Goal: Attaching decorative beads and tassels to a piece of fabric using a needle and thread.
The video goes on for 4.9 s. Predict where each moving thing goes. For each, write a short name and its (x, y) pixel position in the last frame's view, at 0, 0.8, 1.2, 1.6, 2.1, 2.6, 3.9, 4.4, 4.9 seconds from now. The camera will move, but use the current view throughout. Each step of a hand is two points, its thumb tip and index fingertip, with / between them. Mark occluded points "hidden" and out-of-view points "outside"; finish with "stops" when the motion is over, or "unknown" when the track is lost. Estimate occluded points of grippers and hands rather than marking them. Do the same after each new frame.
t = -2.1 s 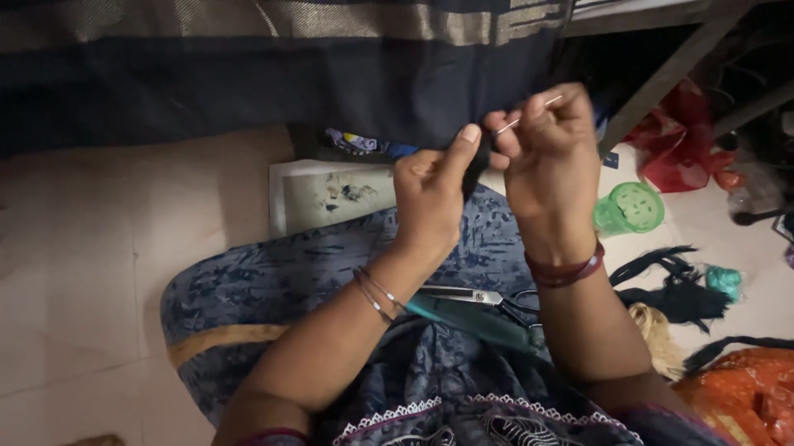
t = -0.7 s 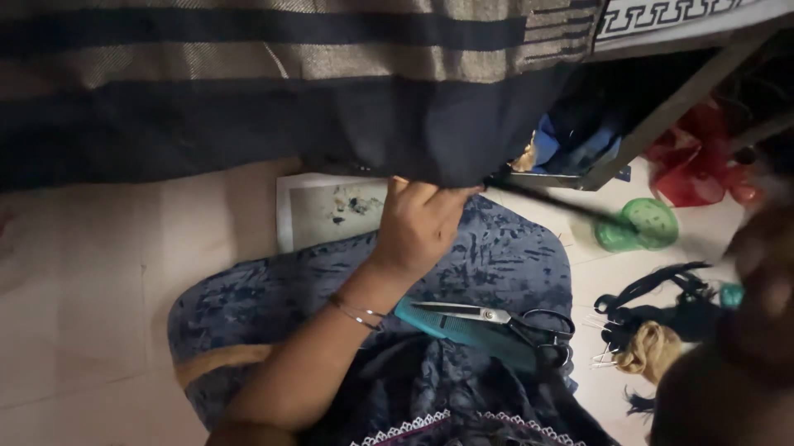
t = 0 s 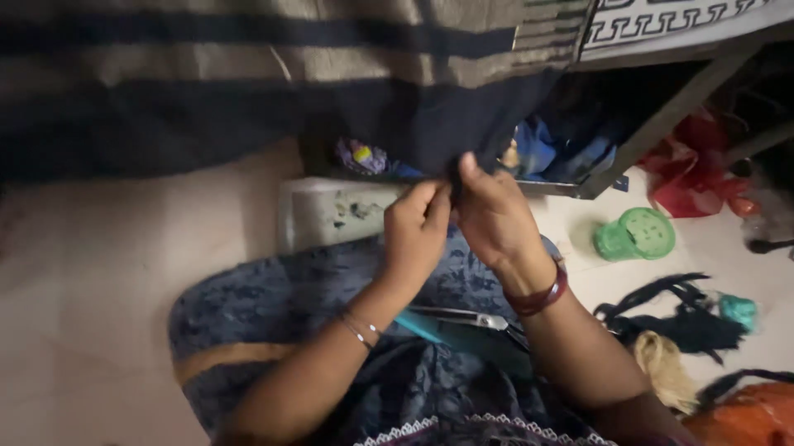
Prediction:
dark tassel thread bundle: (455, 192) (465, 207) (466, 218) (488, 221) (489, 224) (468, 185) (481, 203) (475, 208) (464, 217)
navy fabric with gold stripes: (304, 77) (317, 81) (320, 86) (319, 89) (326, 86) (322, 79) (244, 82) (242, 86) (271, 94)
left hand: (449, 189)/(453, 186) (464, 189)/(460, 185) (478, 164)/(465, 194) (481, 163)/(476, 182) (464, 187)/(471, 180) (462, 180)/(474, 184) (497, 175)/(493, 181) (486, 178)/(481, 179) (479, 172)/(473, 185)
right hand: (488, 159)/(452, 161) (485, 161)/(464, 172) (485, 193)/(466, 203) (492, 224)/(477, 243) (502, 234)/(485, 256) (493, 186)/(466, 191) outside unknown

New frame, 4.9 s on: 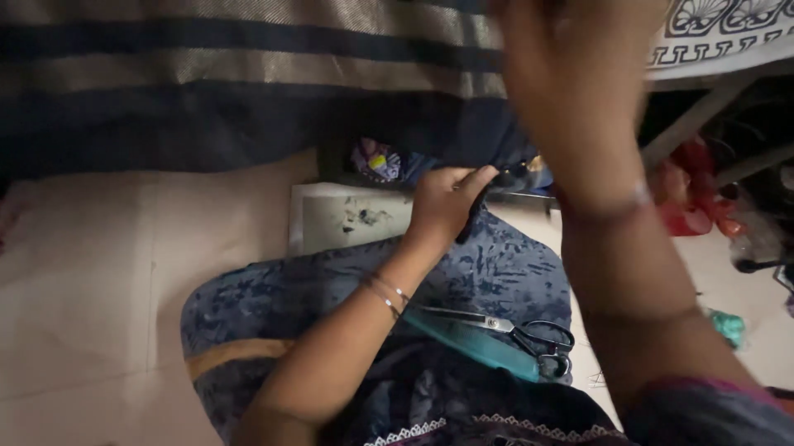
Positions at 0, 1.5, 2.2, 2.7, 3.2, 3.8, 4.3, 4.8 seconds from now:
dark tassel thread bundle: (475, 213) (467, 238) (455, 224) (485, 207) (470, 189) (445, 181) (437, 215) (441, 204)
thin gold thread: hidden hidden (455, 208) (506, 205) hidden hidden (470, 176) (468, 176)
navy fabric with gold stripes: (292, 84) (307, 95) (299, 101) (337, 97) (333, 95) (318, 96) (332, 87) (337, 78)
left hand: (493, 169)/(484, 183) (466, 182)/(470, 189) (456, 163)/(459, 177) (479, 196)/(481, 207) (464, 185)/(468, 191) (459, 167)/(454, 160) (452, 172)/(453, 166) (437, 167)/(440, 161)
right hand: (526, 2)/(526, 8) (464, 243)/(451, 184) (514, 262)/(513, 210) (527, 201)/(526, 196) (477, 164)/(465, 155) (454, 142)/(452, 138) (494, 180)/(486, 164) (449, 149)/(447, 135)

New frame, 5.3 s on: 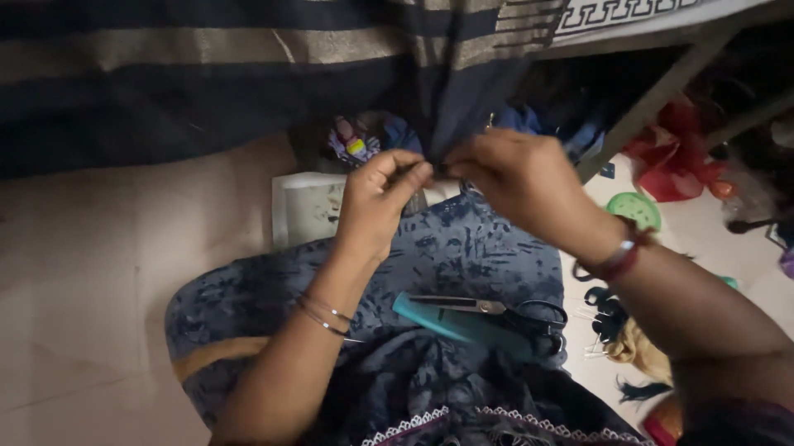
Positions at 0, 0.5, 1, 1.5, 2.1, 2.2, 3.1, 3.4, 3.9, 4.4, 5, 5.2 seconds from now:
dark tassel thread bundle: (419, 188) (424, 193) (428, 197) (426, 194) (424, 191) (432, 177) (440, 199) (443, 207) (442, 188) (439, 197) (436, 208) (438, 207)
navy fabric with gold stripes: (292, 69) (272, 81) (262, 85) (284, 83) stops
left hand: (427, 170)/(428, 166) (406, 159)/(407, 151) (438, 165)/(437, 161) (434, 172)/(421, 166) (422, 162)/(415, 162) (427, 169)/(419, 174) (438, 180)/(436, 175) (431, 173)/(425, 177) (437, 176)/(440, 177) (439, 179)/(438, 178) (431, 175)/(427, 175) (431, 167)/(430, 170)
right hand: (453, 173)/(453, 159) (416, 150)/(407, 134) (453, 157)/(459, 158) (454, 158)/(449, 160) (450, 160)/(451, 164) (451, 162)/(446, 160) (459, 171)/(450, 161) (449, 181)/(426, 164) (458, 168)/(455, 162) (450, 175)/(446, 156) (437, 173)/(438, 144) (439, 171)/(435, 156)

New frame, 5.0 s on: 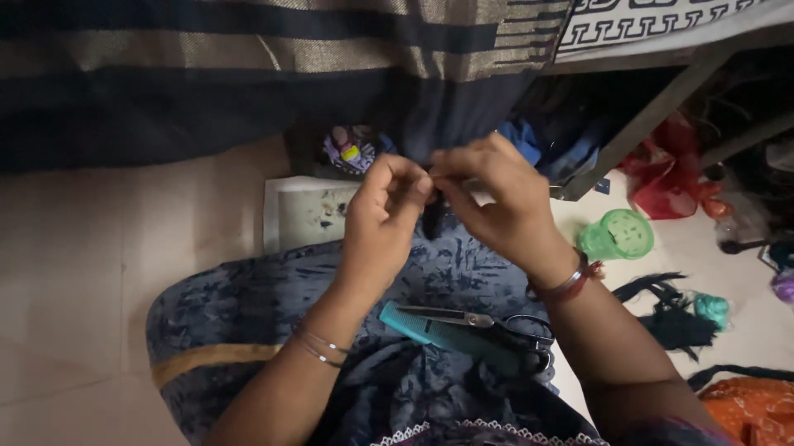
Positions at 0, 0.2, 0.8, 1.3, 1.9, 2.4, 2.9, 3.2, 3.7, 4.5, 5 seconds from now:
dark tassel thread bundle: (433, 213) (434, 213) (439, 211) (439, 199) (439, 215) (428, 193) (447, 209) (436, 195) (446, 205) (444, 208) (431, 203)
thin gold thread: (432, 177) (435, 178) (446, 182) (450, 179) (462, 182) (447, 176) (452, 171) (453, 170) (457, 174) (459, 176) hidden
left hand: (429, 180)/(425, 180) (429, 172)/(428, 175) (445, 190)/(440, 190) (455, 214)/(452, 198) (446, 189)/(445, 181) (431, 165)/(421, 167) (440, 167)/(432, 170) (442, 170)/(435, 170) (435, 165)/(425, 166) (457, 186)/(452, 174) (433, 180)/(431, 181)
right hand: (436, 179)/(438, 149) (438, 177)/(434, 162) (454, 179)/(455, 171) (457, 192)/(457, 193) (474, 187)/(477, 178) (495, 182)/(492, 135) (456, 197)/(471, 170) (458, 189)/(471, 165) (478, 184)/(481, 181) (478, 167)/(478, 167) (448, 183)/(453, 171)

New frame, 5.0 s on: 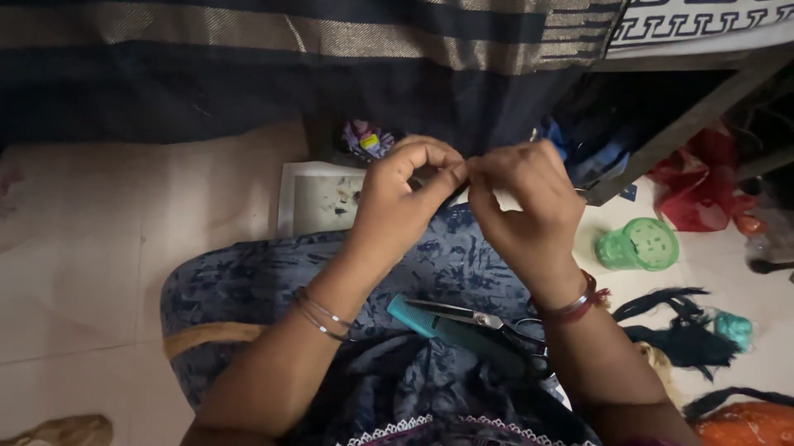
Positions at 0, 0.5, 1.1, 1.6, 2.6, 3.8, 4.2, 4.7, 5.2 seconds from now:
metal scissors with black handles: (488, 321) (488, 321) (488, 321) (488, 321) (488, 321) (488, 321) (488, 321) (481, 319) (527, 324)
dark tassel thread bundle: (457, 193) (456, 188) (468, 209) (471, 199) (457, 201) (476, 205) (441, 187) (474, 184) (459, 177)
thin gold thread: hidden hidden (492, 182) (479, 177) (477, 163) (486, 177) (463, 163) (474, 159) (467, 159)
left hand: (460, 170)/(458, 172) (472, 175)/(465, 168) (485, 188)/(480, 177) (459, 157)/(452, 162) (470, 169)/(467, 168) (468, 171)/(468, 166) (438, 155)/(432, 156) (467, 170)/(458, 169) (461, 173)/(455, 173)
right hand: (476, 173)/(483, 161) (485, 169)/(483, 156) (495, 183)/(499, 176) (501, 171)/(516, 175) (487, 168)/(520, 123) (517, 173)/(530, 177) (507, 179)/(512, 179) (506, 350)/(505, 324) (552, 368)/(551, 349)

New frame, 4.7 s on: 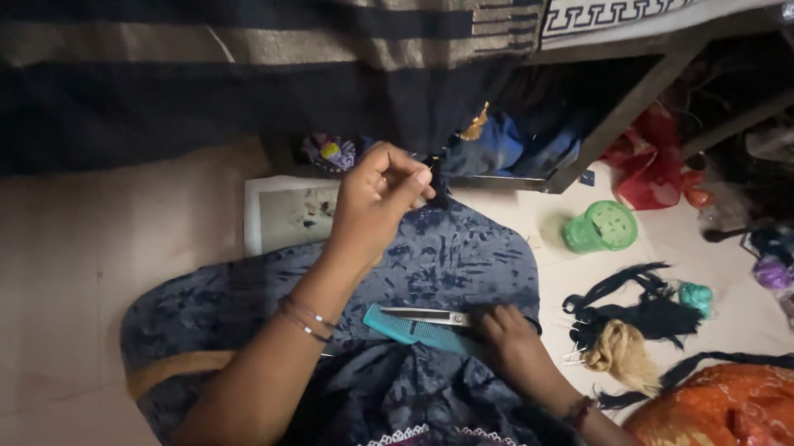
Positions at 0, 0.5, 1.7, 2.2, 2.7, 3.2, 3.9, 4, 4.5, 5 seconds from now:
metal scissors with black handles: (460, 320) (506, 319) (494, 253) (476, 242) (531, 227) (560, 211) (521, 170) (511, 170) (499, 180) (481, 302)
dark tassel thread bundle: (437, 188) (421, 183) (413, 203) (412, 199) (401, 163) (416, 189) (417, 192) (416, 191) (415, 194) (425, 245)
thin gold thread: (434, 164) (428, 164) (423, 162) (418, 162) hidden hidden hidden hidden hidden hidden
left hand: (428, 175)/(419, 175) (423, 178)/(417, 179) (410, 172)/(407, 175) (406, 169)/(401, 172) (415, 141)/(409, 143) (431, 141)/(415, 167) (422, 159)/(427, 159) (422, 160)/(433, 160) (421, 170)/(428, 173) (424, 243)/(434, 249)
right hand: (487, 348)/(484, 322) (533, 359)/(530, 341) (482, 313)/(497, 305) (490, 310)/(503, 302) (539, 292)/(556, 285) (569, 278)/(585, 233) (538, 231)/(562, 188) (530, 232)/(559, 190) (524, 235)/(543, 206) (524, 321)/(499, 299)

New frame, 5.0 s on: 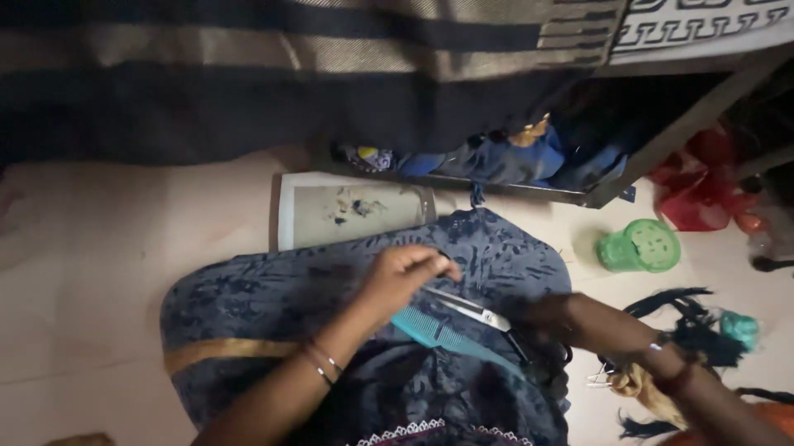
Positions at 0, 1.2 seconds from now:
dark tassel thread bundle: (442, 260) (401, 245)
left hand: (441, 258)/(450, 265) (404, 208)/(421, 220)
right hand: (537, 346)/(513, 320) (419, 274)/(409, 272)

